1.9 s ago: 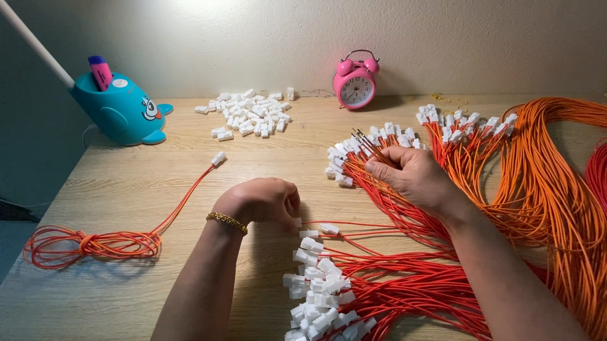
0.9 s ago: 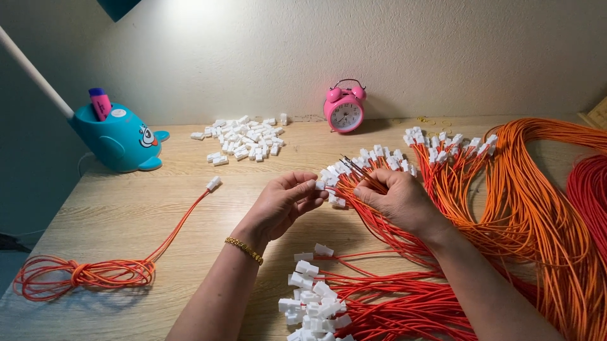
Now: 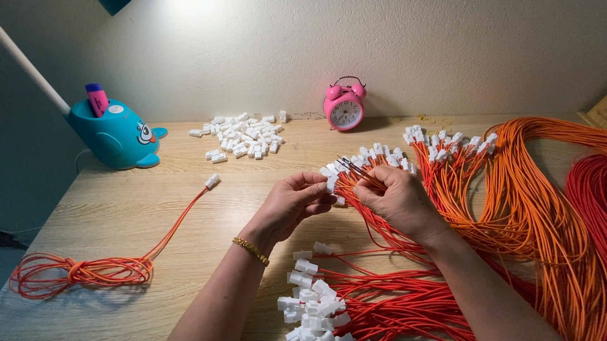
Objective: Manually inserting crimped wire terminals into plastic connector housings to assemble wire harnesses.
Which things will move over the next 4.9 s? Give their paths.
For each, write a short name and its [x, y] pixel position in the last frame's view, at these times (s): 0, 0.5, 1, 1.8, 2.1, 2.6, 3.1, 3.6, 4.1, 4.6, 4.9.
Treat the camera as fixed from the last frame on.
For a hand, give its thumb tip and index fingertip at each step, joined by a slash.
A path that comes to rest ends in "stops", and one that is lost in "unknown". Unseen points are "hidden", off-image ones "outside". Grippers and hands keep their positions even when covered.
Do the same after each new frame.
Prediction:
bunch of orange wires with crimped terminals: [363, 175] [362, 176] [362, 176] [362, 180] [359, 180] [365, 177] [360, 182] [366, 170] [367, 189] [352, 183] [349, 186]
red wire with white connector: [331, 186] [334, 190] [334, 190] [338, 192] [336, 191] [329, 185] [336, 192] [331, 187] [311, 195] [311, 195] hidden
red wire with white connector: [303, 255] [303, 255] [303, 255] [303, 255] [303, 255] [303, 255] [303, 255] [303, 255] [303, 255] [309, 248] [335, 199]
left hand: [326, 183]/[325, 180] [331, 187]/[329, 183] [333, 187]/[331, 182] [336, 190]/[333, 184] [334, 190]/[332, 185] [323, 183]/[325, 179] [332, 186]/[334, 184] [327, 186]/[326, 181] [323, 256]/[323, 240] [312, 254]/[301, 245] [329, 204]/[327, 195]
right hand: [359, 191]/[358, 192] [357, 190]/[357, 190] [357, 193]/[357, 192] [357, 192]/[358, 190] [354, 194]/[355, 191] [360, 193]/[360, 193] [357, 193]/[358, 194] [359, 177]/[358, 184] [354, 202]/[358, 204] [355, 192]/[353, 201] [352, 196]/[352, 205]

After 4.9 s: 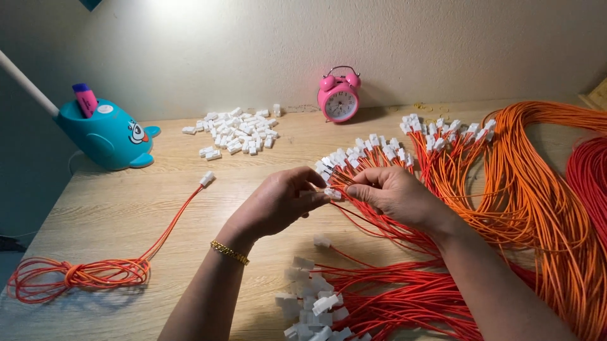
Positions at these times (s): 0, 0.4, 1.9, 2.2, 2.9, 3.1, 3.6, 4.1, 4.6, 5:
bunch of orange wires with crimped terminals: [345, 179] [343, 182] [358, 173] [358, 173] [355, 176] [354, 176] [362, 165] [354, 164] [344, 188] [346, 183]
red wire with white connector: [331, 193] [324, 186] [324, 182] [326, 181] [332, 185] [336, 187] [330, 194] [302, 190] hidden hidden
red wire with white connector: [322, 242] [322, 242] [322, 242] [322, 242] [322, 242] [322, 242] [322, 242] [326, 236] [336, 201] [337, 198]
left hand: [325, 198]/[323, 189] [330, 183]/[329, 180] [317, 171]/[328, 175] [318, 171]/[330, 178] [326, 173]/[334, 182] [331, 176]/[340, 183] [335, 179]/[322, 170] [329, 234]/[332, 229] [340, 193]/[342, 192] [339, 194]/[339, 192]
right hand: [348, 190]/[348, 198] [344, 190]/[345, 196] [358, 186]/[358, 187] [357, 186]/[358, 187] [356, 189]/[357, 192] [354, 189]/[356, 194] [356, 170]/[355, 178] [356, 174]/[355, 184] [349, 199]/[352, 208] [350, 191]/[355, 203]

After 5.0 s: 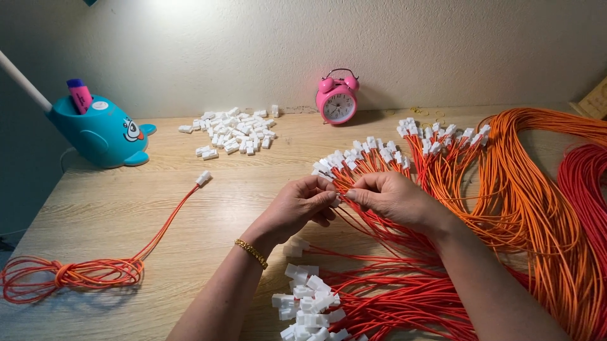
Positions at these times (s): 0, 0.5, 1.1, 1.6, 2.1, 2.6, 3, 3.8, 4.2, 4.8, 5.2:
bunch of orange wires with crimped terminals: [343, 184] [356, 179] [357, 181] [350, 184] [349, 182] [349, 185] [349, 180] [350, 171] [330, 209] [330, 197] [325, 200]
red wire with white connector: [335, 199] [334, 197] [332, 199] [335, 198] [336, 196] [335, 195] [336, 195] [330, 197] [323, 205] stops
red wire with white connector: [301, 243] [301, 243] [301, 243] [301, 243] [301, 243] [301, 243] [301, 243] [301, 243] [301, 243] [299, 243] [300, 226]
left hand: [336, 194]/[336, 193] [330, 191]/[334, 189] [326, 187]/[329, 195] [330, 185]/[332, 195] [332, 183]/[334, 193] [333, 182]/[334, 193] [334, 181]/[335, 193] [331, 181]/[329, 188] [316, 224]/[311, 208] [308, 247]/[305, 240] [310, 231]/[310, 226]
right hand: [348, 192]/[352, 204] [358, 196]/[362, 201] [360, 198]/[363, 203] [352, 201]/[356, 206] [353, 195]/[357, 201] [352, 198]/[356, 203] [354, 195]/[357, 200] [353, 182]/[354, 184] [331, 216]/[333, 228] [337, 198]/[336, 210] [329, 207]/[333, 213]

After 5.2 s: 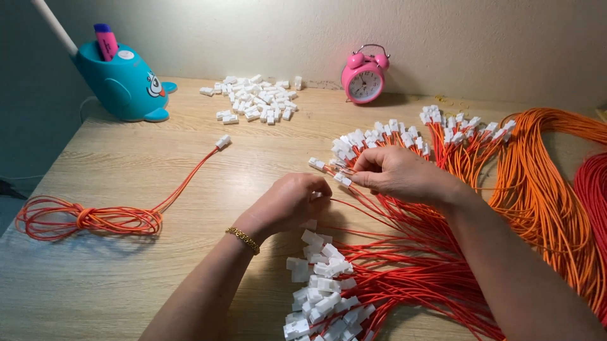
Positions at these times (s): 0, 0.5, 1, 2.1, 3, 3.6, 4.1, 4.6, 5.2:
bunch of orange wires with crimped terminals: [349, 171] [352, 173] [358, 171] [363, 173] [364, 178] [357, 179] [389, 145] [347, 200] [351, 191]
red wire with white connector: [320, 195] [337, 180] [337, 181] [338, 179] [335, 182] [340, 186] [330, 190] [343, 180] [343, 180]
red wire with white connector: [308, 224] [308, 224] [308, 224] [308, 224] [308, 224] [308, 224] [308, 224] [309, 216] [326, 188]
left hand: [328, 203]/[327, 198] [338, 176]/[338, 175] [331, 177]/[336, 172] [332, 169]/[337, 167] [329, 178]/[333, 167] [335, 183]/[338, 171] [329, 192]/[327, 169] [304, 223]/[308, 214] [320, 187]/[325, 184]
right hand: [353, 179]/[356, 185] [352, 185]/[353, 185] [366, 182]/[364, 184] [368, 184]/[369, 185] [371, 185]/[371, 185] [362, 185]/[362, 184] [384, 153]/[383, 151] [353, 200]/[350, 200] [360, 190]/[357, 192]

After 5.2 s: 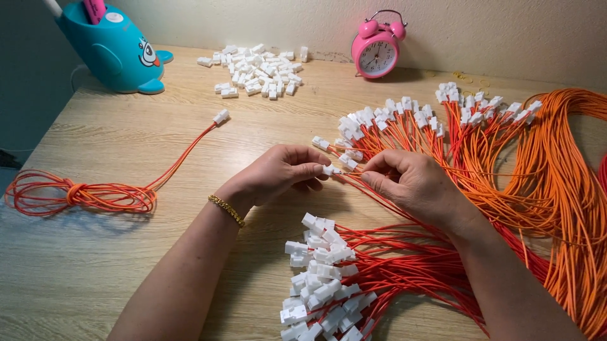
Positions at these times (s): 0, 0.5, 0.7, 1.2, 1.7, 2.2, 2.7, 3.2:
red wire with white connector: [330, 170] [331, 172] [329, 171] [338, 177] [338, 175] [345, 178] [337, 169] [333, 163]
left hand: [324, 169]/[329, 166] [325, 164]/[332, 172] [327, 161]/[332, 176] [338, 164]/[338, 186] [338, 161]/[336, 183] [346, 165]/[344, 185] [337, 168]/[340, 164] [347, 196]/[349, 196]
right hand: [366, 174]/[363, 175] [368, 173]/[367, 176] [368, 172]/[370, 176] [364, 176]/[366, 177] [362, 178]/[364, 180] [365, 176]/[364, 178] [371, 182]/[365, 183] [352, 245]/[361, 245]

